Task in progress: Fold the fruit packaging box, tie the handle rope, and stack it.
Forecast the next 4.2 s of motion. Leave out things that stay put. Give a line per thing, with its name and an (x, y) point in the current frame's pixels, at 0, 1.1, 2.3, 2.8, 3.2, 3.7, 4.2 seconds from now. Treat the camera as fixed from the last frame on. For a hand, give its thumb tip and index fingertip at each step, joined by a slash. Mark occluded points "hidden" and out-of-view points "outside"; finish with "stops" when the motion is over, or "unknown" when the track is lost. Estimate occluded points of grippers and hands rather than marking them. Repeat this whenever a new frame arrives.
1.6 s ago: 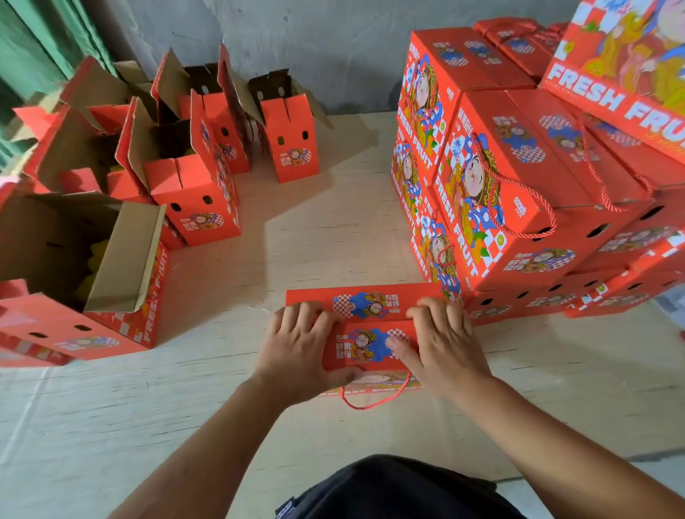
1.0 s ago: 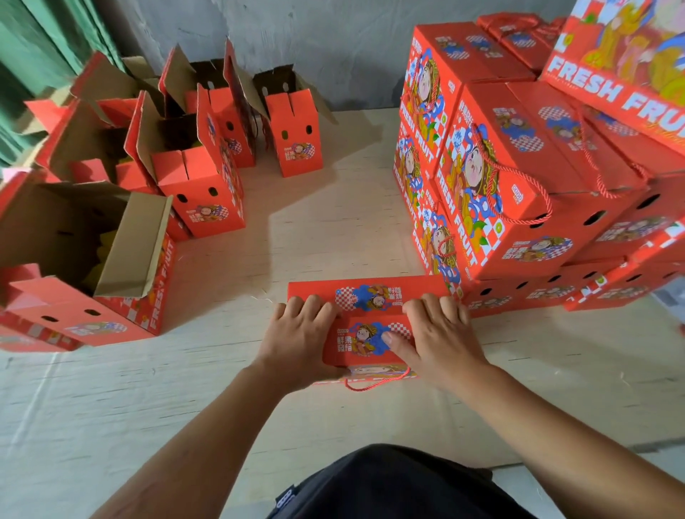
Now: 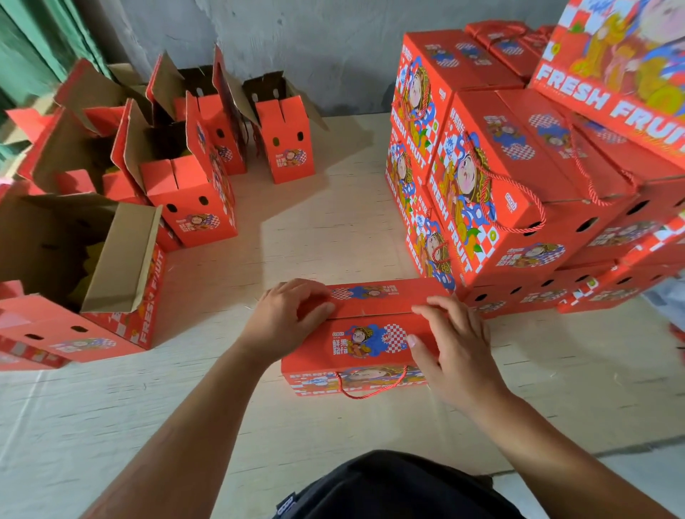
red fruit box with rope handles: (364, 337) (373, 344) (390, 365) (390, 366) (390, 366) (394, 366) (381, 360)
left hand: (332, 306)/(327, 294) (335, 365)/(359, 291) (336, 337)/(332, 315) (345, 311)/(341, 292) (350, 322)/(345, 291) (375, 328)/(357, 288) (332, 286)/(295, 256)
right hand: (414, 336)/(417, 313) (374, 322)/(373, 287) (387, 345)/(394, 302) (400, 346)/(406, 303) (403, 334)/(407, 304) (394, 342)/(401, 304) (375, 342)/(406, 362)

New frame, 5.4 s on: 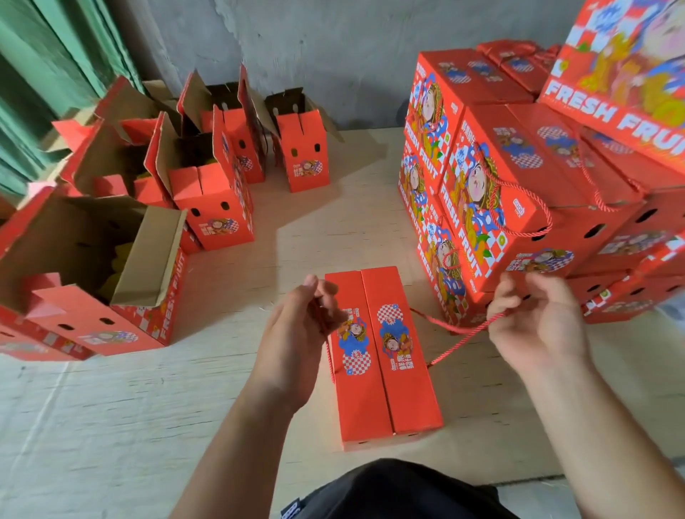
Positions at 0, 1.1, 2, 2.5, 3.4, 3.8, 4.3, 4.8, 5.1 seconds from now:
red fruit box with rope handles: (380, 355) (390, 342) (356, 343) (404, 157) (581, 83) (573, 89) (559, 105) stops
red fruit box with rope handles: (98, 274) (98, 274) (98, 274) (98, 274) (98, 274) (98, 274) (98, 274) (98, 274) (49, 254)
left hand: (316, 280)/(332, 305) (299, 308)/(307, 301) (328, 337)/(345, 337) (406, 116)/(397, 75) (625, 114)/(555, 67) (579, 121)/(592, 102) (301, 243)/(306, 219) (54, 305)/(35, 292) (96, 317)/(75, 289)
right hand: (520, 274)/(520, 277) (361, 179)/(341, 169) (367, 354)/(372, 340) (519, 105)/(514, 4) outside (615, 143)/outside (312, 268)/(301, 214) (73, 302)/(80, 273) (109, 280)/(121, 284)

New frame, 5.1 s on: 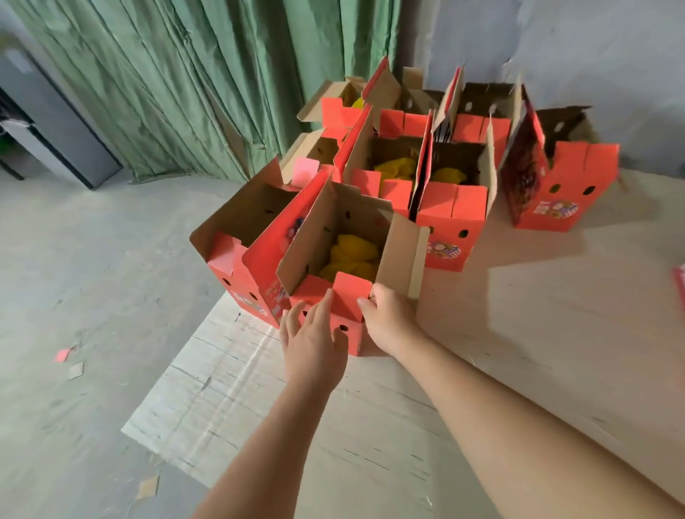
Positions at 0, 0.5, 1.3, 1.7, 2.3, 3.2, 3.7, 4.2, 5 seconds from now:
red fruit box with rope handles: (351, 270) (483, 383) outside outside outside outside outside outside outside
left hand: (337, 325)/(328, 288) outside/(600, 452) outside (648, 454)/(611, 438) (557, 453)/(550, 426) (603, 504)/(591, 483) (590, 477)/(546, 413) (612, 469)/(564, 402) outside/(598, 428)
right hand: (359, 292)/(362, 296) (579, 404)/(576, 382) outside outside outside outside outside outside outside

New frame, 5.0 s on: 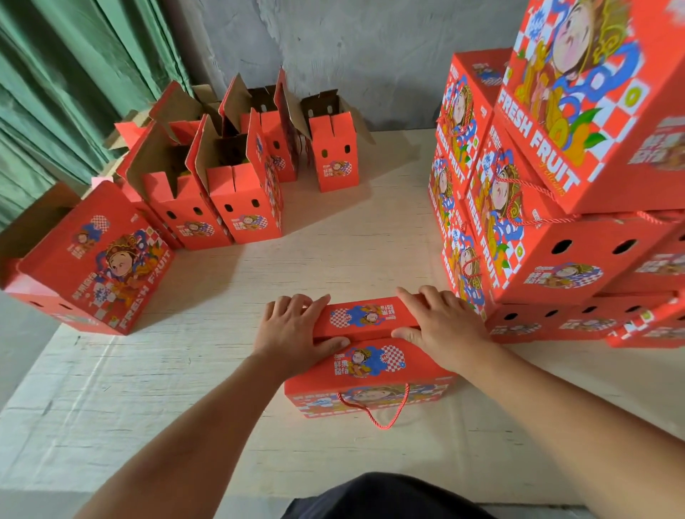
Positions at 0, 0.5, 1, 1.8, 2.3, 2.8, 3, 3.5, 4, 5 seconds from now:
red fruit box with rope handles: (369, 355) (368, 357) (365, 358) (395, 372) (397, 362) (396, 363) (399, 370) (406, 376) stops
left hand: (348, 336)/(325, 294) (352, 338)/(329, 291) (351, 366)/(330, 326) (341, 392)/(345, 360) (377, 373)/(374, 300) (344, 355)/(380, 304) (354, 377)/(371, 322) (364, 406)/(380, 341) (388, 401)/(373, 344) (380, 333)/(373, 287)
right hand: (394, 330)/(401, 285) (388, 333)/(401, 281) (390, 354)/(407, 309) (389, 324)/(448, 273) (395, 315)/(402, 268) (382, 363)/(415, 303) (397, 374)/(397, 305) (430, 323)/(423, 299) (409, 367)/(413, 318) (408, 356)/(405, 313)

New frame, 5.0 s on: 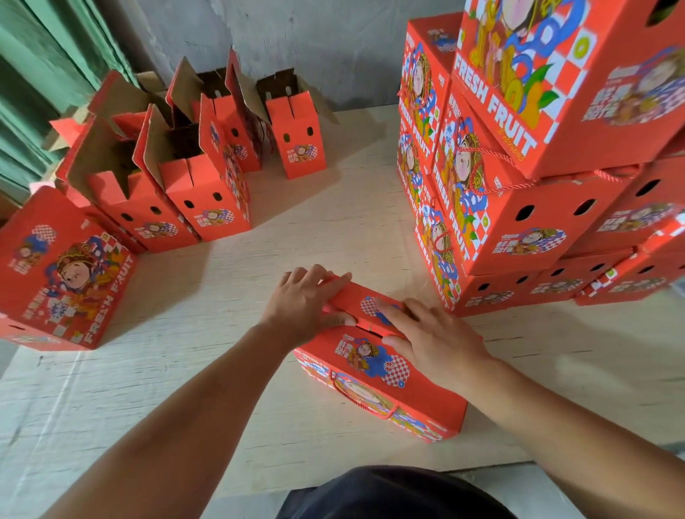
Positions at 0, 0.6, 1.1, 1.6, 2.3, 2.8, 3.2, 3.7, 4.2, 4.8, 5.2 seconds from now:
left hand: (355, 319)/(346, 272) (357, 330)/(340, 273) (344, 317)/(325, 277) (364, 399)/(366, 330) (362, 403)/(336, 342) (344, 371)/(323, 348) (334, 344)/(319, 354) (337, 338)/(289, 300) (331, 338)/(329, 301) (342, 346)/(344, 294) (371, 427)/(368, 334)
right hand: (384, 339)/(378, 296) (385, 346)/(376, 299) (385, 350)/(377, 308) (403, 346)/(401, 307) (405, 417)/(425, 341) (417, 393)/(432, 365) (424, 362)/(435, 364) (426, 323)/(445, 331) (398, 347)/(409, 306) (397, 343)/(406, 299) (374, 332)/(398, 313)

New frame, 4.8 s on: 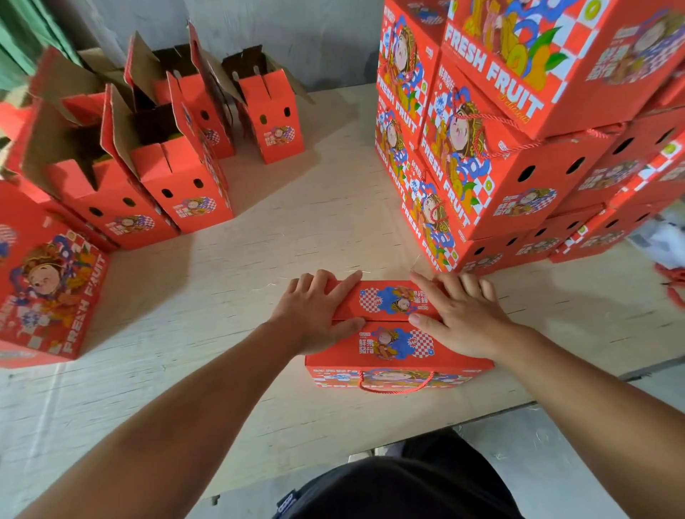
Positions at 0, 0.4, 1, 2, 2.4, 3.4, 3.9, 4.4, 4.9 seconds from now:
red fruit box with rope handles: (396, 335) (394, 334) (380, 299) (380, 296) (381, 293) (397, 313) (378, 240) (374, 178) (371, 284)
left hand: (363, 316)/(356, 269) (399, 389)/(384, 304) (336, 293)/(365, 304) (342, 295)/(325, 282) (340, 302)/(338, 289) (370, 248)/(372, 253) (280, 254)/(314, 232) (268, 207)/(290, 186) (336, 292)/(324, 285)
right hand: (416, 308)/(417, 267) (391, 300)/(407, 282) (405, 289)/(399, 263) (346, 257)/(346, 224) (369, 331)/(364, 292) (349, 236)/(328, 264) outside outside (351, 205)/(347, 201)

